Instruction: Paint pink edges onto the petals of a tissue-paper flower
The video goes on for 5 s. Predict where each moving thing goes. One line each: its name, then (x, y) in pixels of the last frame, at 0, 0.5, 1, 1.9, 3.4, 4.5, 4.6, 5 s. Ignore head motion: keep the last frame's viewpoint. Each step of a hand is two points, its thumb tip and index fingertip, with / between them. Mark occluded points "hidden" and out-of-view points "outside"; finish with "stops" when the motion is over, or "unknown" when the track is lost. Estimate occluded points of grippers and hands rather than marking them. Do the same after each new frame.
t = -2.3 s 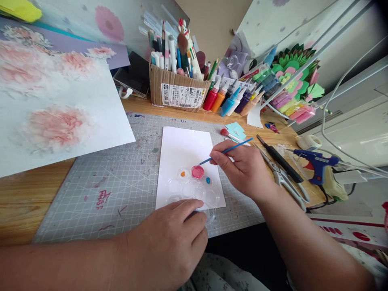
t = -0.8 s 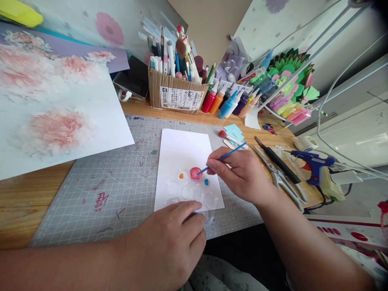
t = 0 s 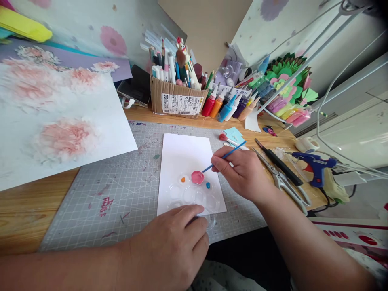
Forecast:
thin blue paintbrush: (222, 158) (223, 158) (222, 157) (226, 158) (236, 158) (232, 160) (230, 161) (234, 160)
left hand: (201, 244)/(202, 246) (203, 245)/(203, 245) (202, 245)/(202, 244) (203, 244)/(204, 242) (201, 243)/(202, 245) (201, 238)/(195, 241) (200, 237)/(195, 241) (197, 237)/(194, 244)
right hand: (212, 159)/(211, 171) (211, 160)/(211, 170) (211, 159)/(211, 169) (212, 158)/(213, 168) (228, 159)/(226, 168) (222, 161)/(225, 166) stops

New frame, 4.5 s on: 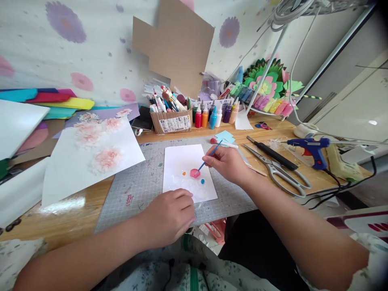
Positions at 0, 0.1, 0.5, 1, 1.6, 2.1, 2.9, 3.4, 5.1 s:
thin blue paintbrush: (210, 156) (209, 157) (210, 155) (211, 152) (209, 153) (206, 153) (214, 153) (217, 151) hidden
left hand: (193, 216)/(191, 220) (193, 216)/(190, 220) (190, 216)/(190, 222) (191, 210)/(194, 221) (187, 209)/(195, 221) (186, 211)/(191, 224) (191, 217)/(192, 222) (190, 216)/(190, 221) (193, 205)/(187, 191)
right hand: (202, 158)/(206, 162) (203, 158)/(205, 161) (202, 157)/(204, 162) (201, 156)/(204, 161) (200, 156)/(202, 162) (197, 156)/(200, 163) (208, 154)/(210, 160) (211, 145)/(215, 150) unknown

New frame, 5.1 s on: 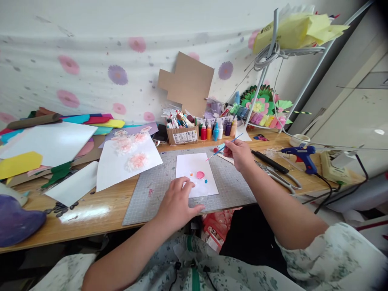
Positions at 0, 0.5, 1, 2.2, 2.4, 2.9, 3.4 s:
thin blue paintbrush: hidden (232, 145) hidden (232, 148) (233, 148) (248, 147) (249, 149)
clear plastic paint palette: (196, 182) (195, 175) (195, 158) stops
white sheet with pink tissue-paper flowers: (127, 159) (127, 159) (127, 159) (125, 161) (128, 185) (163, 213) (180, 197)
left hand: (198, 196)/(194, 186) (193, 181)/(191, 176) (191, 157)/(188, 154) (90, 178)/(99, 178) (105, 209)/(109, 202) (188, 243)/(189, 244) (214, 211)/(226, 231)

